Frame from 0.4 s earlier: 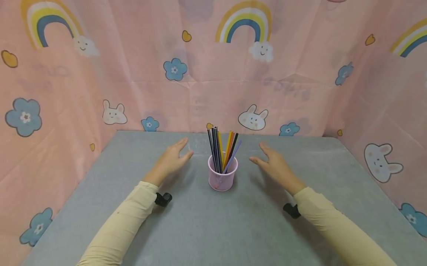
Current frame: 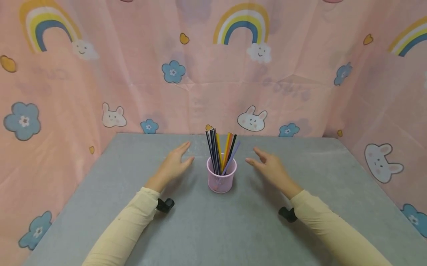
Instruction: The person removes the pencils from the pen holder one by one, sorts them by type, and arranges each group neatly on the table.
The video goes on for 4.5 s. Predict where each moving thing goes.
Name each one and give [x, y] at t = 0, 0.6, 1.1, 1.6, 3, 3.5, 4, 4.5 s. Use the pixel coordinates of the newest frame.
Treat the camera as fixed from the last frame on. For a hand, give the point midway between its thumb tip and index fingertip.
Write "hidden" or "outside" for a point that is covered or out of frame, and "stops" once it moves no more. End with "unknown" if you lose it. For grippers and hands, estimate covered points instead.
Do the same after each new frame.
purple pencil: [230, 161] [230, 161] [230, 161] [230, 161] [229, 162] [229, 161] [232, 155] [239, 148]
left hand: [198, 149] [205, 152] [210, 156] [215, 158] stops
right hand: [256, 152] [251, 155] [247, 156] [246, 154] [240, 150] [240, 149] [244, 141] [250, 132]

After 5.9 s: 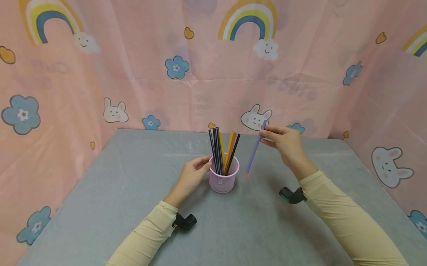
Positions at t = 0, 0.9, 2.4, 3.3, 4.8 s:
purple pencil: [256, 149] [252, 168] [250, 180] [248, 182] [247, 182]
right hand: [265, 129] [259, 145] [254, 158] [252, 162] [254, 153]

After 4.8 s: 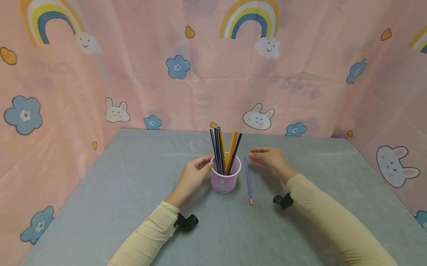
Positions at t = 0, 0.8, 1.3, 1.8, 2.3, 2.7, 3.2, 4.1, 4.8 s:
black pencil: [233, 157] [233, 157] [233, 157] [233, 157] [233, 157] [233, 157] [237, 152] [250, 136] [264, 147]
right hand: [256, 152] [250, 147] [246, 146] [243, 144] [242, 143] [242, 143] [247, 138] [261, 117] [273, 126]

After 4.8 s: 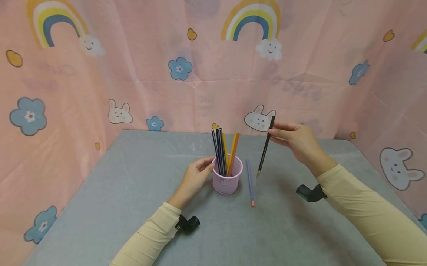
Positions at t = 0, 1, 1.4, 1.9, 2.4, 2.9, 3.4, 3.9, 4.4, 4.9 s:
black pencil: [266, 148] [264, 168] [263, 173] [261, 178] [259, 179] [257, 181] stops
right hand: [274, 128] [271, 145] [268, 150] [266, 156] [263, 159] [262, 161] [260, 163] [260, 164] [260, 164] [262, 156]

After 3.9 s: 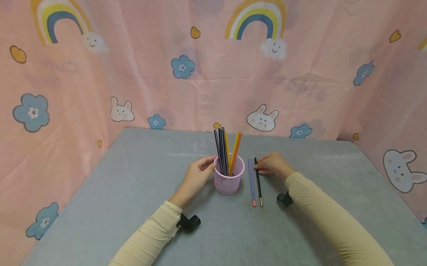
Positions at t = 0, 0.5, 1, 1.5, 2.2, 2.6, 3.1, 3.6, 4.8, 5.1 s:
orange pencil: [235, 157] [235, 157] [235, 157] [235, 157] [235, 157] [235, 157] [235, 157] [235, 156] [243, 149] [246, 145]
right hand: [262, 164] [262, 164] [264, 156] [256, 151] [249, 147] [245, 145] [243, 143] [243, 143] [252, 134] [257, 128]

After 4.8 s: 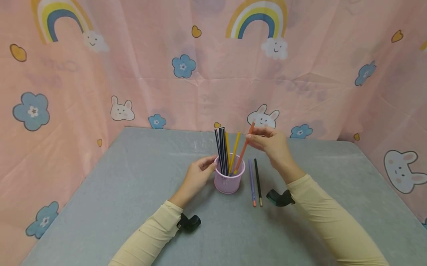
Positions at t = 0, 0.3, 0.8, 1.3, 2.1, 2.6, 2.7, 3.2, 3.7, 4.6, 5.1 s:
orange pencil: [244, 149] [247, 145] [262, 137] [268, 149] [271, 166] [270, 174] [270, 175] [268, 177] [266, 180] stops
right hand: [253, 133] [258, 127] [271, 121] [274, 131] [276, 145] [273, 154] [273, 155] [272, 159] [269, 163] [270, 162] [263, 147]

